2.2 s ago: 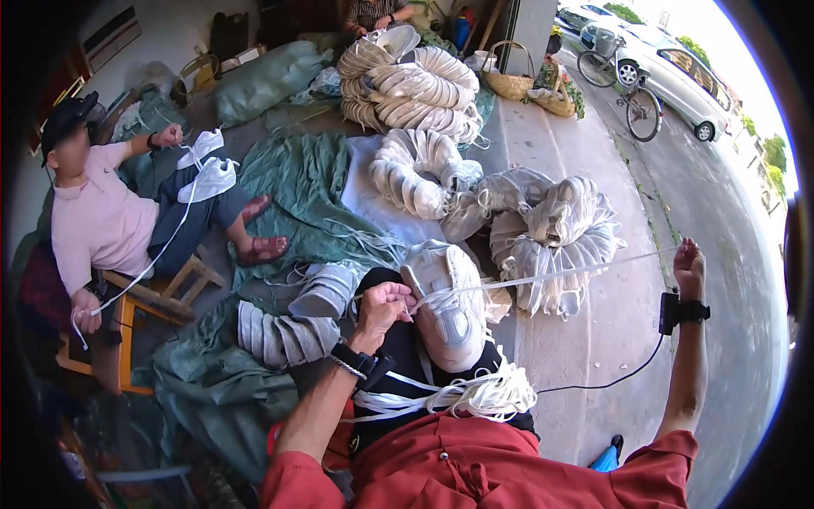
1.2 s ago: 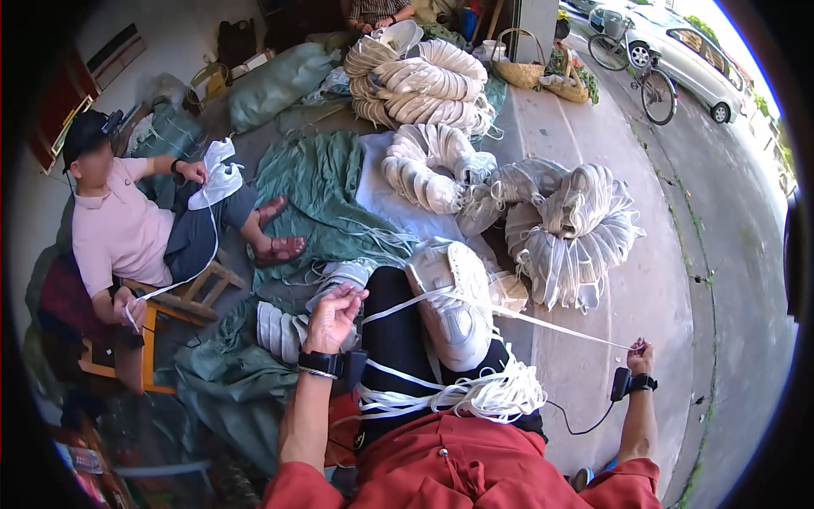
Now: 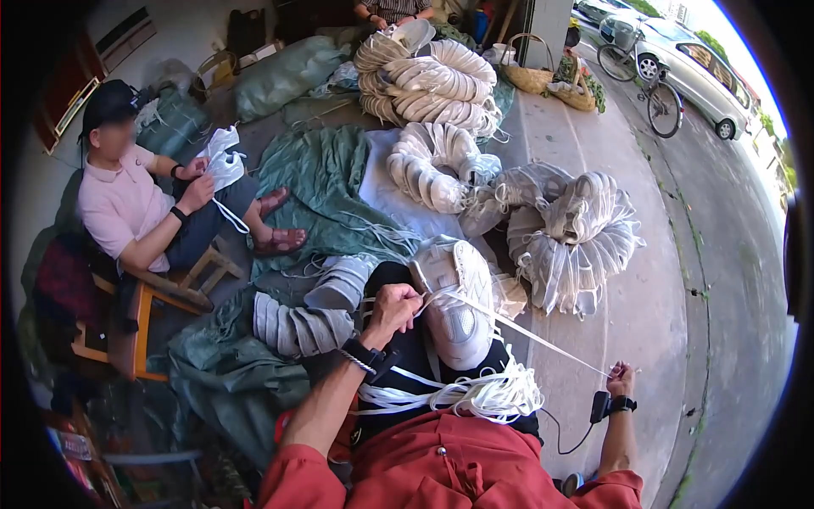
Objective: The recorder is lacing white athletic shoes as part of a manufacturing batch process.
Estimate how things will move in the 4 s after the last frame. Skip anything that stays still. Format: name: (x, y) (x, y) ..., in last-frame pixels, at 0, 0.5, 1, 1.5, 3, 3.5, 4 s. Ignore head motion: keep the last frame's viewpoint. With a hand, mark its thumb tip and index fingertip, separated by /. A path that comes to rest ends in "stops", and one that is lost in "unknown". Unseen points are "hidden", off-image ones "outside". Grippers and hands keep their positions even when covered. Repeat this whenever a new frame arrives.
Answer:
white shoelace: (493, 316) (469, 303) (460, 300) (454, 294) (416, 309) (445, 292) (435, 302)
left hand: (421, 299)/(420, 306) (425, 289)/(420, 291) (421, 290)/(417, 293) (422, 290)/(419, 292) (414, 299)/(413, 296) (435, 301)/(435, 288) (490, 358)/(480, 358)
right hand: (625, 361)/(623, 362) (559, 301)/(550, 310) (472, 281)/(469, 296) (473, 280)/(476, 286) (415, 292)/(416, 275) (459, 285)/(464, 286) (453, 273)/(448, 263)

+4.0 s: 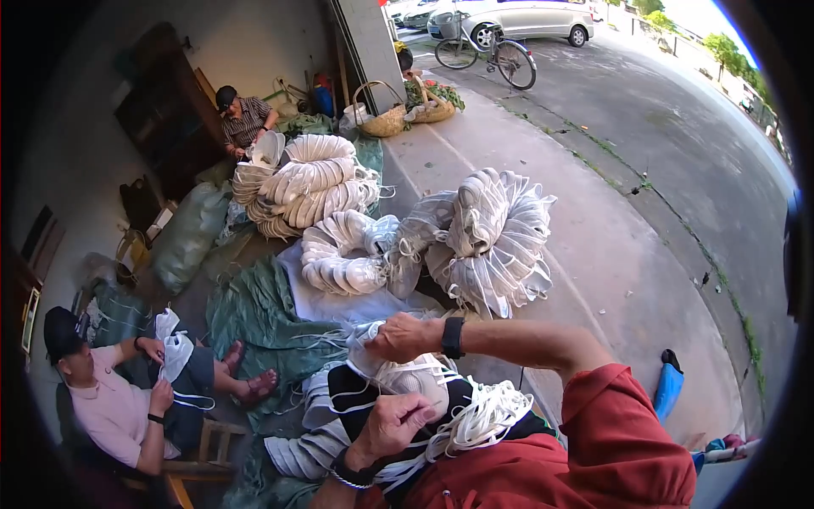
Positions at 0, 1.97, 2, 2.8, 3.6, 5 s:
white shoelace: (371, 387) (393, 372) (394, 371) (396, 371) (363, 395) (396, 373)
left hand: (430, 409)/(426, 411) (369, 366)/(368, 369) (371, 367)/(368, 369) (374, 368)/(371, 367) (356, 407)/(354, 410) (366, 375)/(361, 371)
right hand: (380, 352)/(373, 346) (377, 351)/(374, 350) (377, 351)/(374, 350) (383, 354)/(365, 349) (368, 378)/(363, 373) (379, 360)/(362, 350)

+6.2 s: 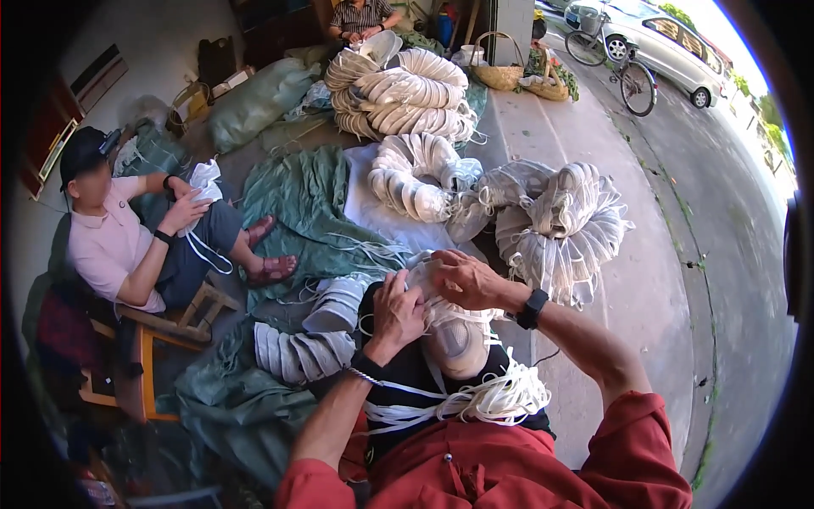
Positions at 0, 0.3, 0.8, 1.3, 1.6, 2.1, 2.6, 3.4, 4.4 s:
white shoelace: (448, 313) (447, 312) (445, 297) (437, 295) (457, 291) (447, 298) (439, 309) stops
left hand: (419, 305)/(416, 299) (425, 298)/(421, 294) (416, 304)/(414, 295) (395, 312)/(391, 308) (284, 355)/(281, 352) (407, 314)/(403, 311) (429, 305)/(426, 301) (432, 308)/(429, 303) (452, 309)/(443, 309)
right hand: (445, 288)/(442, 282) (444, 292)/(442, 286) (464, 264)/(464, 259) (492, 234)/(498, 239) (686, 192)/(687, 190) (527, 264)/(525, 259) (458, 302)/(455, 297) (457, 305)/(449, 297) (458, 309)/(454, 298)

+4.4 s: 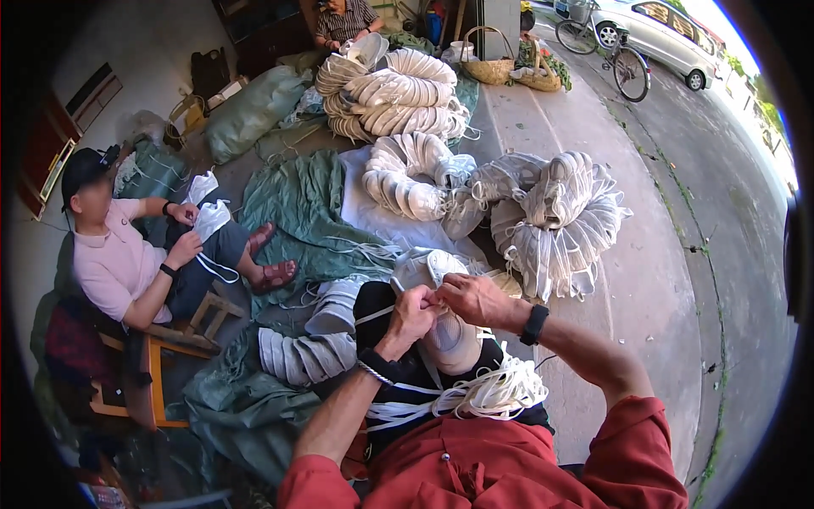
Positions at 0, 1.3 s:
left hand: (444, 306)/(436, 305) (419, 301)/(414, 296)

